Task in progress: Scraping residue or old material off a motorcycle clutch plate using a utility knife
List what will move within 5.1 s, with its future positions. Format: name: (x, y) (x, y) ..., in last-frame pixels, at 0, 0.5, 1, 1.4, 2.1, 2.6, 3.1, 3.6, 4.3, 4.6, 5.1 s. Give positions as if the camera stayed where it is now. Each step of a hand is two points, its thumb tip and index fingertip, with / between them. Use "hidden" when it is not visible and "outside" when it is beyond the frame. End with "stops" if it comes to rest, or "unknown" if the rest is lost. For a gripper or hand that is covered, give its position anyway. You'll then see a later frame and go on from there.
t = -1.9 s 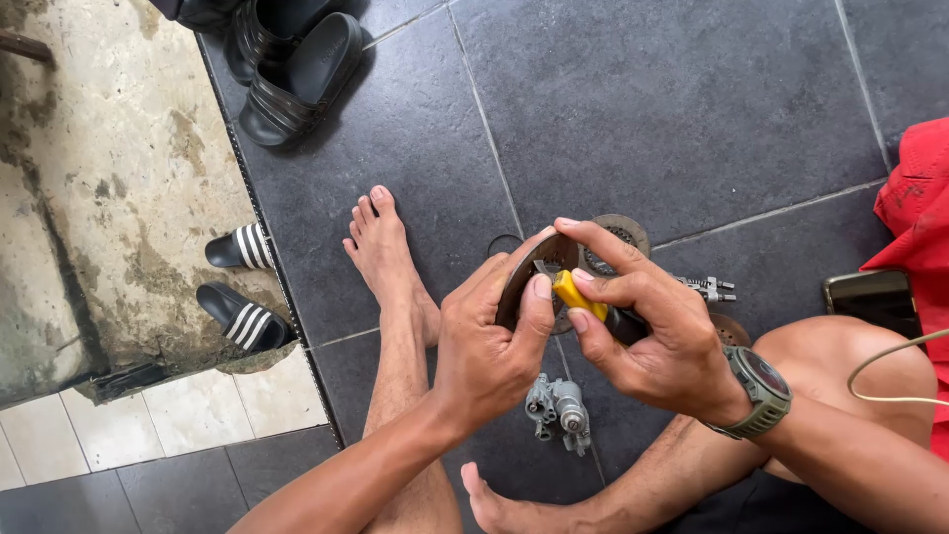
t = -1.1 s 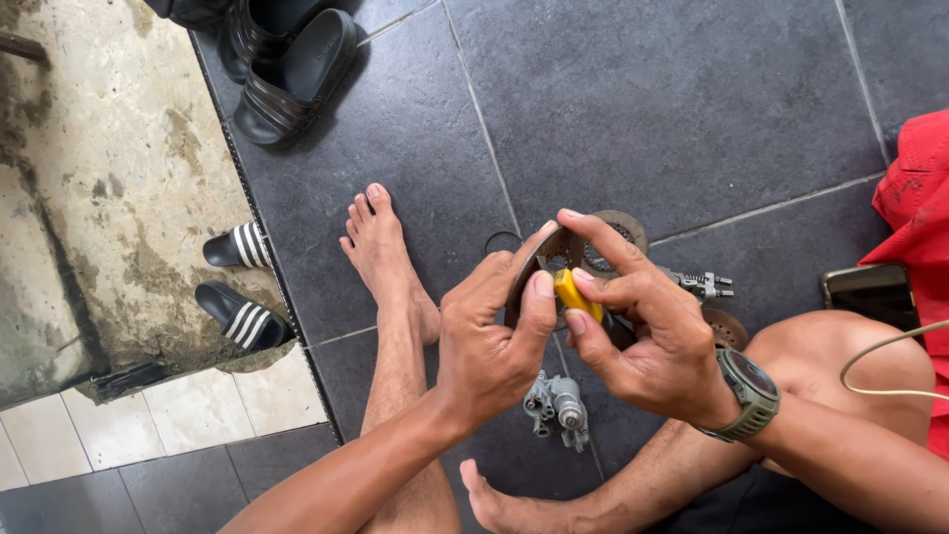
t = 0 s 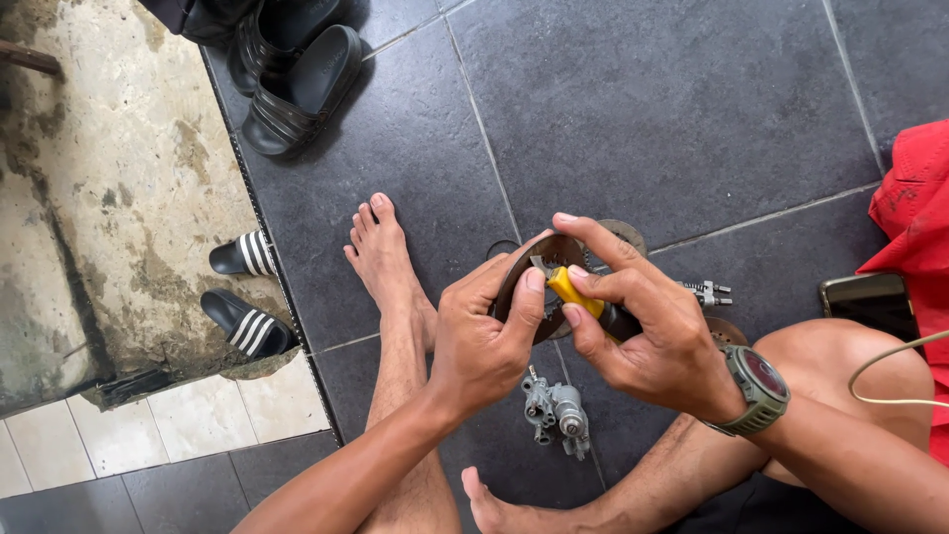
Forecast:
brown toothed clutch plate ring: (540, 285) (536, 287) (535, 289) (535, 291) (533, 300) (534, 303) (533, 302) (530, 307) (555, 313) (551, 317) (568, 322)
yellow utility knife: (581, 295) (583, 292) (584, 292) (585, 294) (590, 290) (589, 296) (590, 295) (586, 299) (612, 274) (617, 264) (621, 255)
left hand: (537, 283)/(556, 241) (536, 284)/(555, 248) (539, 282)/(554, 254) (539, 285)/(554, 256) (540, 281)/(552, 275) (541, 291)/(553, 271) (539, 290)/(550, 276) (539, 295)/(550, 275) (521, 251)/(536, 311) (548, 275)/(557, 304) (522, 284)/(568, 308)
right hand: (572, 314)/(580, 294) (577, 317)/(580, 290) (579, 313)/(583, 285) (581, 314)/(581, 286) (583, 310)/(587, 284) (585, 316)/(585, 290) (588, 314)/(591, 290) (584, 316)/(583, 293) (594, 306)/(614, 251) (599, 295)/(618, 245) (602, 286)/(619, 238)

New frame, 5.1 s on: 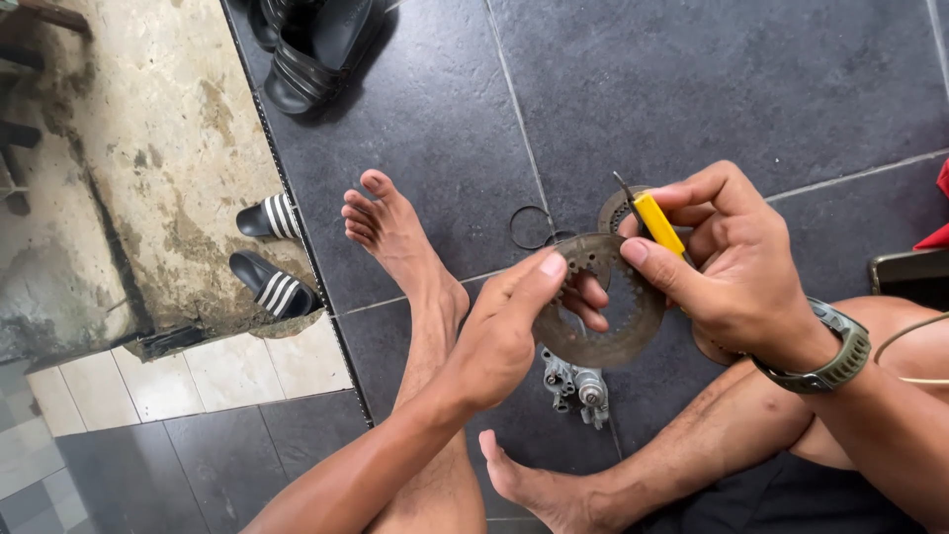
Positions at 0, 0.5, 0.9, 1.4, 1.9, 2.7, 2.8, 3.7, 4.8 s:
brown toothed clutch plate ring: (598, 300) (585, 316) (586, 309) (580, 299) (577, 297) (569, 292) (571, 287) (570, 290) (575, 277)
yellow utility knife: (660, 227) (637, 256) (638, 236) (601, 308) (598, 297) (599, 296) (591, 309) (596, 299) (595, 300)
left hand: (548, 259)/(598, 285) (545, 266)/(563, 307) (552, 330)/(562, 264) (548, 323)/(560, 259) (548, 326)/(555, 259) (543, 325)/(555, 255) (541, 323)/(547, 253) (544, 325)/(550, 255) (550, 314)/(562, 245)
right hand: (638, 261)/(659, 208) (617, 289)/(636, 229) (619, 268)/(637, 216) (600, 325)/(594, 296) (599, 315)/(593, 285) (592, 310)/(591, 287) (590, 327)/(582, 301) (588, 314)/(589, 293) (590, 321)/(583, 289)

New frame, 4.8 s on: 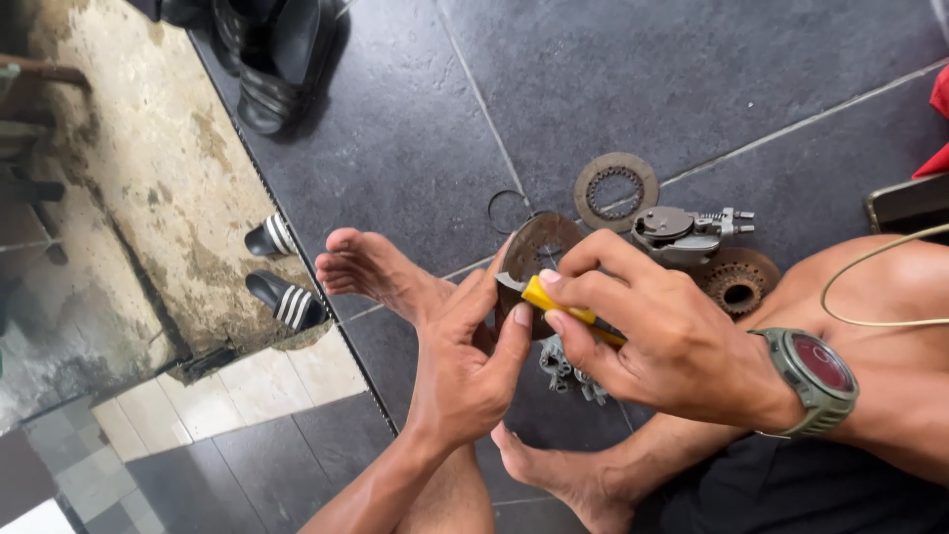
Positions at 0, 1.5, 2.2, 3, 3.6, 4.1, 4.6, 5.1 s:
brown toothed clutch plate ring: (543, 276) (554, 325) (545, 301) stops
yellow utility knife: (560, 301) (594, 247) (557, 317) (558, 325) (554, 322) (555, 321) (555, 315) (557, 307)
left hand: (522, 317)/(525, 244) (491, 291)/(547, 296) (539, 344)/(534, 248) (533, 344)/(534, 250) (533, 342)/(527, 248) stops
right hand: (559, 323)/(545, 292) (583, 282)/(584, 222) (569, 331)/(549, 306) (571, 338)/(550, 318) (567, 337)/(548, 316) (569, 338)/(554, 313) (569, 333)/(553, 308) (571, 325)/(552, 300)

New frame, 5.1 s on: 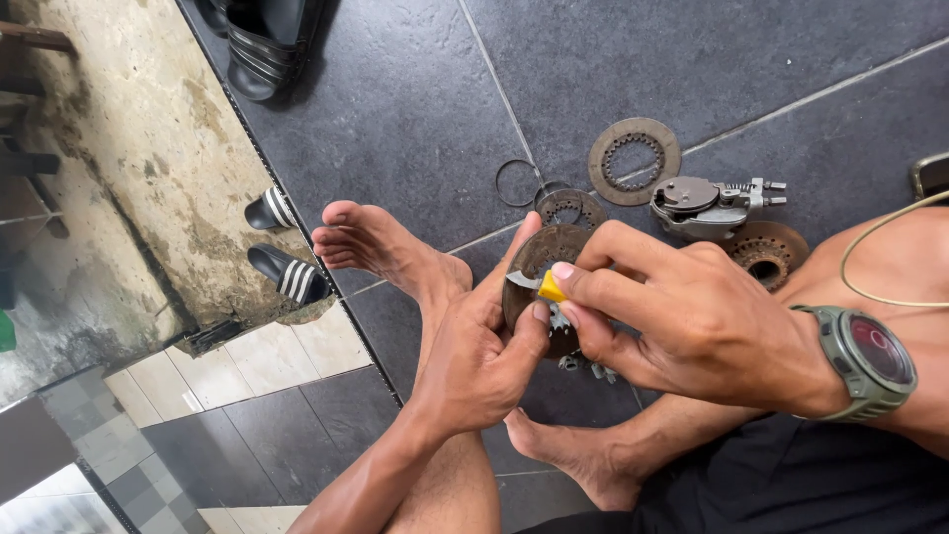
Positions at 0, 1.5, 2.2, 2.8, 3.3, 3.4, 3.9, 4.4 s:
brown toothed clutch plate ring: (555, 289) (552, 288) (556, 291) (571, 281) (579, 301) (579, 306) (580, 307) (553, 288)
yellow utility knife: (568, 291) (561, 297) (600, 229) (616, 185) (612, 214) (608, 219) (603, 214) (569, 298)
left hand: (538, 319)/(531, 221) (538, 318)/(530, 225) (533, 317)/(536, 224) (508, 283)/(537, 238) (544, 300)/(550, 313) (502, 274)/(552, 320) (556, 330)/(571, 279) (541, 317)/(556, 263)
right hand: (582, 310)/(562, 283) (574, 317)/(556, 289) (592, 242)/(594, 223) (593, 221)/(608, 164) (588, 255)/(606, 194) (586, 261)/(601, 200) (586, 253)/(600, 199) (580, 309)/(563, 287)

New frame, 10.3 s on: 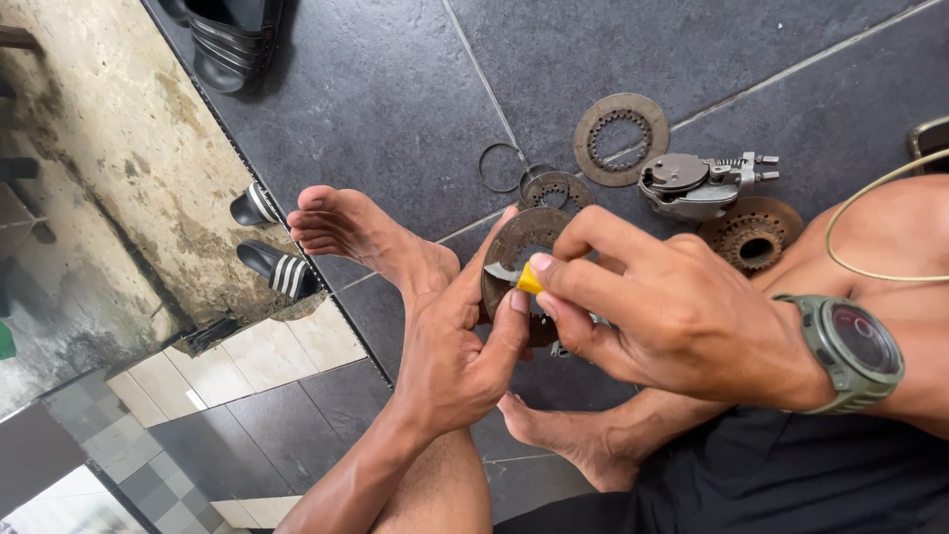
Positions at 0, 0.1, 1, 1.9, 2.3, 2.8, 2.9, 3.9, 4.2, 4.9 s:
brown toothed clutch plate ring: (535, 277) (534, 275) (532, 275) (533, 268) (534, 268) (562, 291) (569, 296) (571, 306) (548, 286) (545, 283)
yellow utility knife: (547, 283) (552, 265) (548, 268) (553, 258) (553, 249) (606, 197) (633, 182) (584, 204) (582, 261) (574, 287)
left hand: (517, 303)/(511, 215) (517, 304)/(512, 215) (520, 304)/(515, 217) (525, 303)/(525, 219) (529, 305)/(529, 219) (537, 319)/(546, 246) (544, 331)/(561, 263) (537, 330)/(564, 313) (531, 318)/(546, 277) (520, 320)/(519, 234)
right hand: (558, 299)/(548, 279) (562, 284)/(551, 257) (557, 287)/(546, 263) (560, 275)/(549, 251) (560, 263)/(553, 246) (603, 213)/(605, 188) (609, 213)/(625, 148) (572, 245)/(568, 198) (571, 288)/(561, 258) (567, 310)/(557, 292)

